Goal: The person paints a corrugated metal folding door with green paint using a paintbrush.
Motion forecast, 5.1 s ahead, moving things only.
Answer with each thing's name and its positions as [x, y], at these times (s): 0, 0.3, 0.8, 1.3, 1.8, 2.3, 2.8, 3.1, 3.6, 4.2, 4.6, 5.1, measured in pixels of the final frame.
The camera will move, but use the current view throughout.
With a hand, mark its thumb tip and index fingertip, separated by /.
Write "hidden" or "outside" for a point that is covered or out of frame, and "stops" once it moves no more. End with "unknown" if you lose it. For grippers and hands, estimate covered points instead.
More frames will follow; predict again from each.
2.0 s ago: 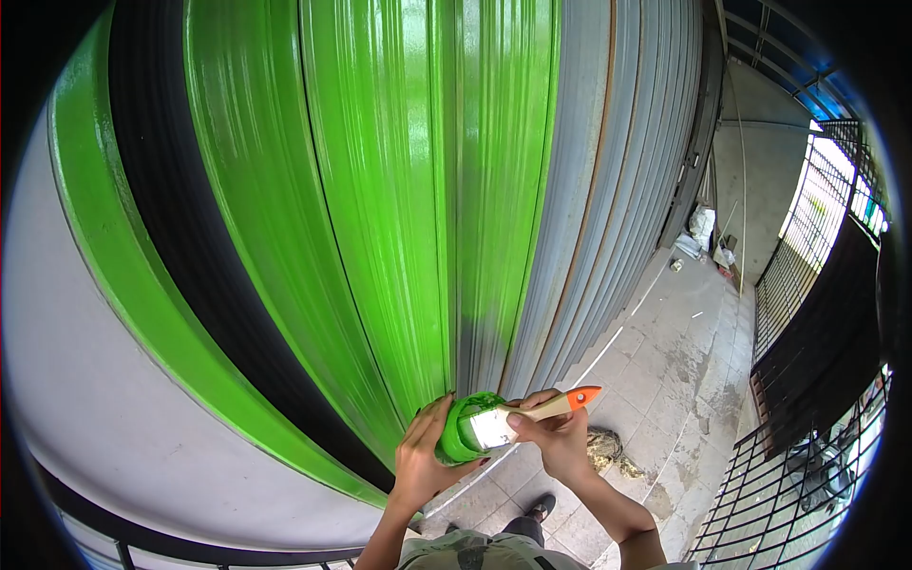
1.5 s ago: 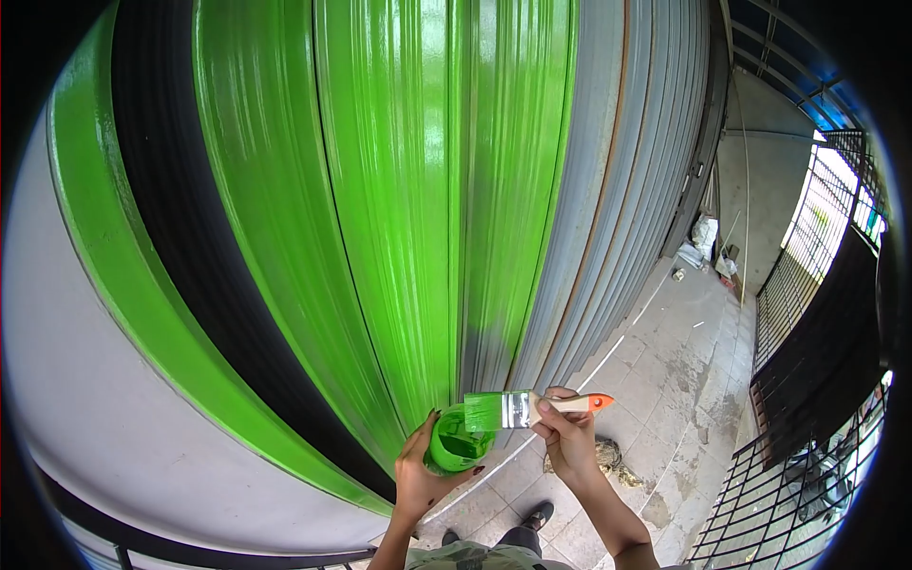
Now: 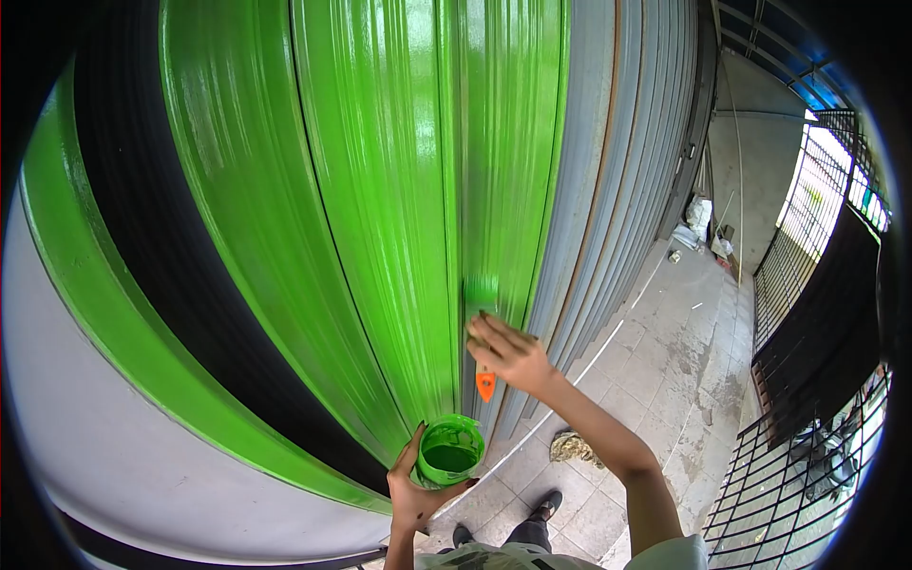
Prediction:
paintbrush with orange-tipped wooden handle: [483, 335] [483, 354] [481, 346] [514, 318] [504, 350] [485, 401] [504, 318] [490, 401] [518, 359] [517, 345] [522, 405] [616, 389]
small green paint container: [450, 450] [448, 450] [451, 449] [446, 451] [449, 449] [450, 446] [447, 448] [448, 448] [446, 448] [449, 449] [452, 450] [486, 449]
right hand: [478, 339]/[480, 341] [484, 362]/[480, 357] [481, 356]/[472, 347] [503, 324]/[505, 323] [499, 356]/[500, 350] [483, 411]/[477, 402] [500, 325]/[499, 324] [486, 412]/[486, 405] [516, 365]/[513, 361] [509, 358]/[508, 351] [514, 407]/[513, 398] [631, 386]/[622, 385]

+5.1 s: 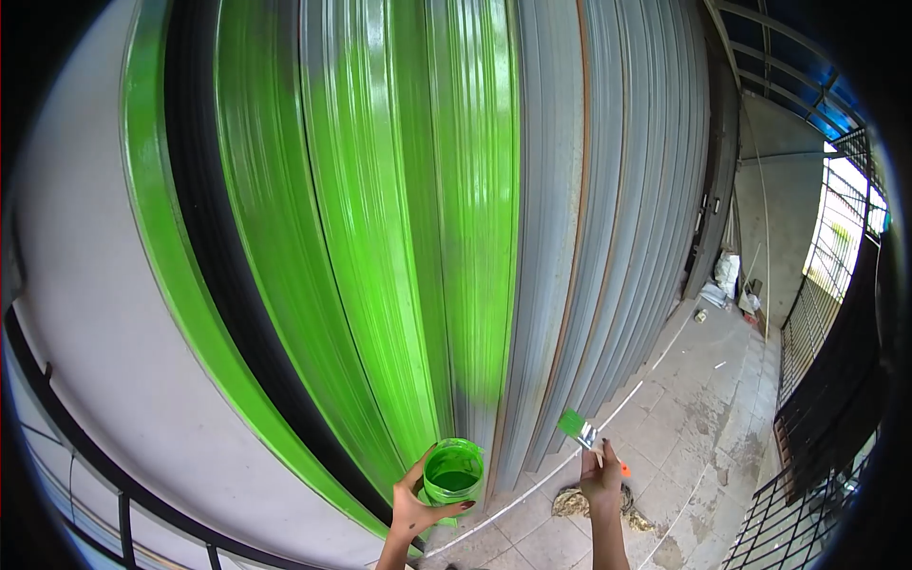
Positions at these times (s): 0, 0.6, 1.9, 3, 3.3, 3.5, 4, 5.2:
paintbrush with orange-tipped wooden handle: [594, 443] [676, 496] [697, 493] outside outside [653, 558] [629, 520] [470, 437]
small green paint container: [453, 475] [530, 534] [574, 555] outside outside outside [579, 567] [423, 522]
left hand: [469, 501]/[443, 453] [547, 555]/[508, 522] [583, 569]/[558, 539] outside/[611, 556] outside/[607, 559] outside/[598, 558] outside/[567, 547] [432, 550]/[421, 504]
right hand: [609, 441]/[601, 440] [688, 492]/[678, 491] [702, 502]/[706, 483] outside outside [650, 569]/[645, 557] [644, 509]/[637, 499] [471, 443]/[459, 435]

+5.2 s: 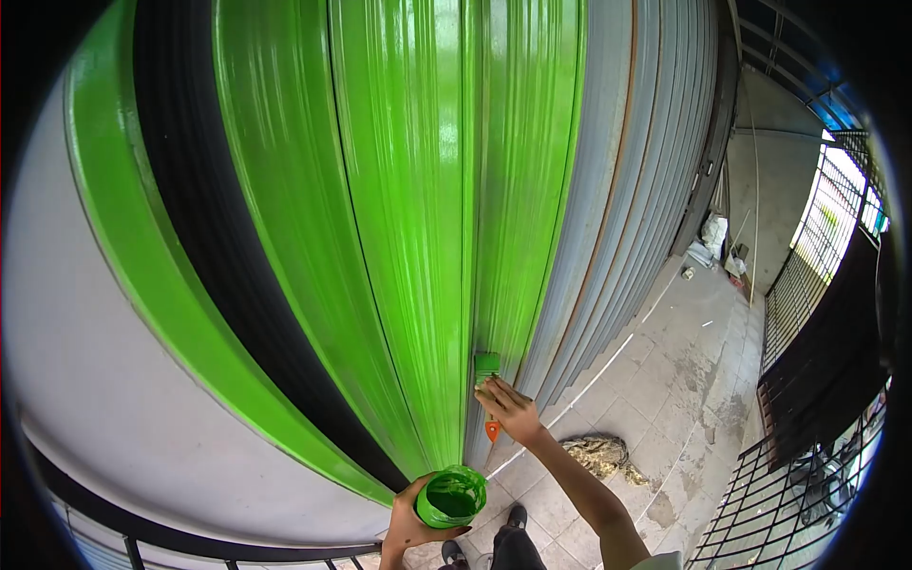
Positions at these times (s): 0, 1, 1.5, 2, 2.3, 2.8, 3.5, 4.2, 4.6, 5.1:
paintbrush with orange-tipped wooden handle: [489, 395] [484, 383] [489, 363] [487, 387] [504, 345] [500, 363] [512, 329] [506, 306] [500, 325] [557, 123]
small green paint container: [452, 497] [441, 494] [440, 497] [441, 498] [442, 500] [443, 499] [446, 505] [466, 493] [479, 492] [479, 494]
left hand: [466, 528]/[447, 477] [454, 523]/[440, 475] [455, 525]/[440, 477] [454, 527]/[440, 481] [455, 527]/[442, 481] [456, 527]/[442, 482] [459, 531]/[445, 484] [483, 519]/[458, 472] [501, 514]/[468, 472] [501, 518]/[467, 475]
right hand: [490, 401]/[478, 393] [482, 387]/[478, 383] [486, 367]/[482, 360] [486, 391]/[484, 380] [498, 344]/[505, 333] [493, 363]/[499, 353] [503, 328]/[508, 319] [496, 310]/[501, 297] [493, 327]/[500, 315] [542, 129]/[552, 118]

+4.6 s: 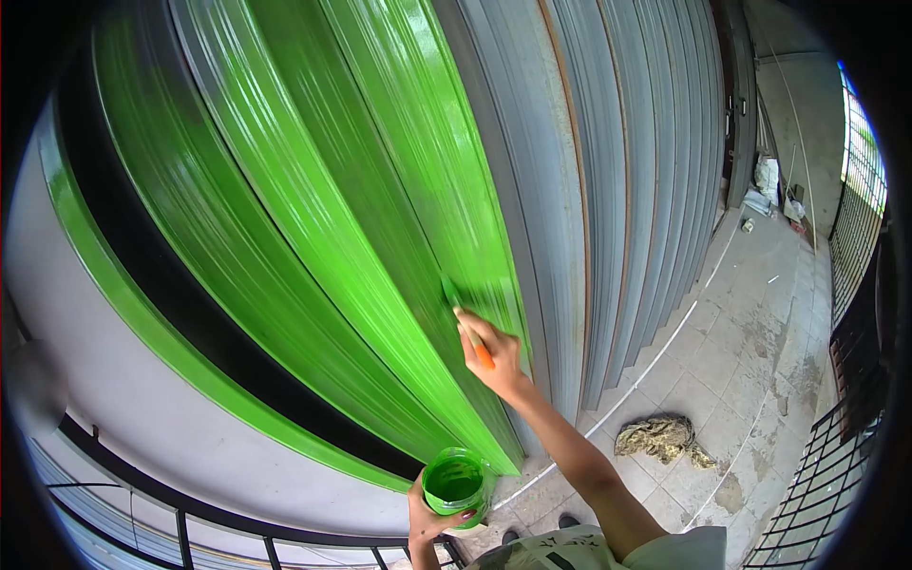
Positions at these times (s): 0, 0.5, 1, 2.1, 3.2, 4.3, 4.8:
paintbrush with orange-tipped wooden handle: [466, 323] [414, 123] [468, 308] [499, 358] [487, 516] [599, 518] [596, 457]
small green paint container: [457, 486] [456, 487] [451, 485] [436, 494] [446, 488] [551, 532] [542, 497]
left hand: [474, 510]/[451, 466] [473, 513]/[450, 469] [466, 510]/[448, 465] [447, 519]/[436, 475] [451, 508]/[432, 454] [553, 568]/[556, 494] [568, 521]/[522, 473]
right hand: [462, 326]/[462, 313] [403, 136]/[403, 123] [466, 315]/[464, 306] [494, 361]/[495, 356] [475, 520]/[455, 511] [596, 532]/[586, 525] [594, 469]/[594, 437]

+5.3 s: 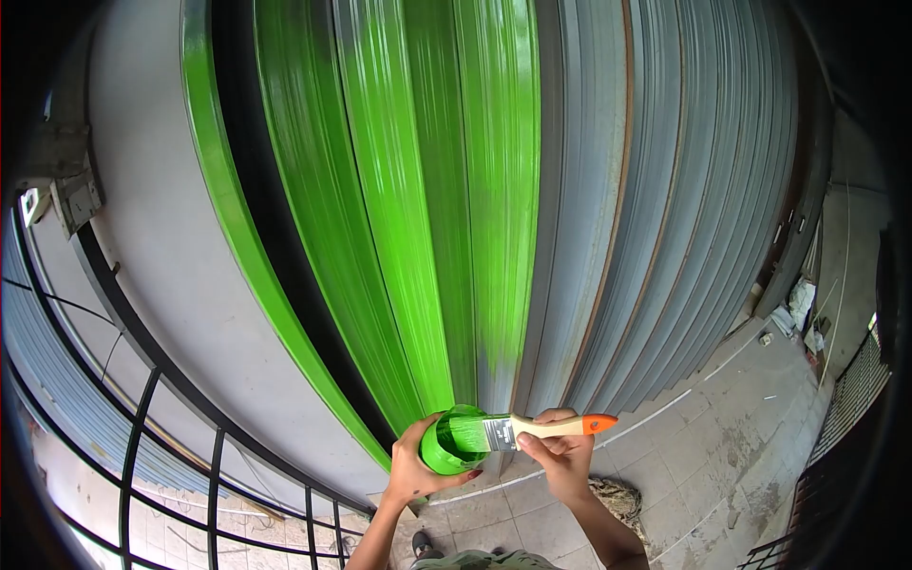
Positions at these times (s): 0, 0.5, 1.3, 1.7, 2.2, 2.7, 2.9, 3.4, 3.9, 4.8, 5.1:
paintbrush with orange-tipped wooden handle: [530, 429] [550, 172] [501, 4] [498, 120] [485, 141] [487, 166] [495, 165] [479, 36] [486, 302] [492, 264] [483, 287]
small green paint container: [453, 440] [427, 410] [413, 421] [408, 426] [408, 432] [404, 432] [406, 429] [395, 431] [387, 445] stops
left hand: [473, 470]/[443, 418] [438, 440]/[423, 390] [419, 448]/[412, 410] [417, 453]/[407, 412] [419, 459]/[406, 417] [414, 460]/[401, 419] [416, 458]/[402, 416] [406, 456]/[390, 415] [399, 466]/[388, 430] stops
right hand: [523, 439]/[534, 421] [536, 170]/[559, 158] [483, 4]/outside [486, 115]/[495, 106] [474, 143]/[480, 135] [478, 169]/[484, 161] [487, 167]/[491, 157] [468, 42]/[481, 30] [483, 305]/[486, 302] [490, 268]/[492, 262] [479, 286]/[486, 287]

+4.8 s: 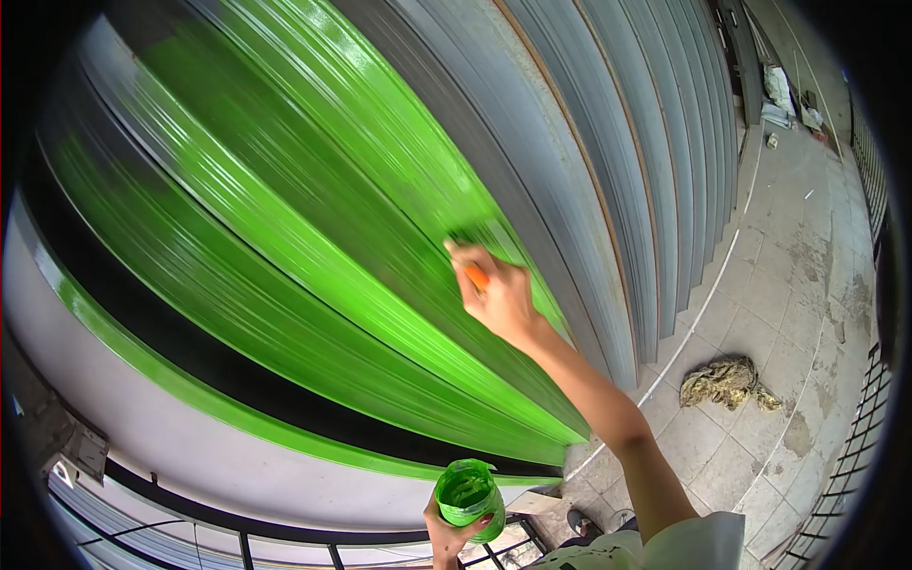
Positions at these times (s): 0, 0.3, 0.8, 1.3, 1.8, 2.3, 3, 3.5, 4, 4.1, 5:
paintbrush with orange-tipped wooden handle: [463, 259] [472, 288] [490, 312] [535, 355] [496, 311] [555, 382] [563, 388] [517, 337] [579, 378] [555, 362] [527, 353]
small green paint container: [469, 499] [470, 496] [469, 493] [468, 495] [480, 492] [477, 493] [472, 494] [478, 495] [493, 507] [497, 507] [455, 496]
right hand: [464, 264]/[461, 258] [467, 288]/[473, 287] [491, 316]/[487, 309] [535, 358]/[535, 353] [499, 316]/[500, 313] [557, 391]/[555, 381] [563, 393]/[558, 384] [517, 337]/[517, 331] [574, 382]/[572, 377] [549, 366]/[548, 357] [525, 355]/[523, 352]

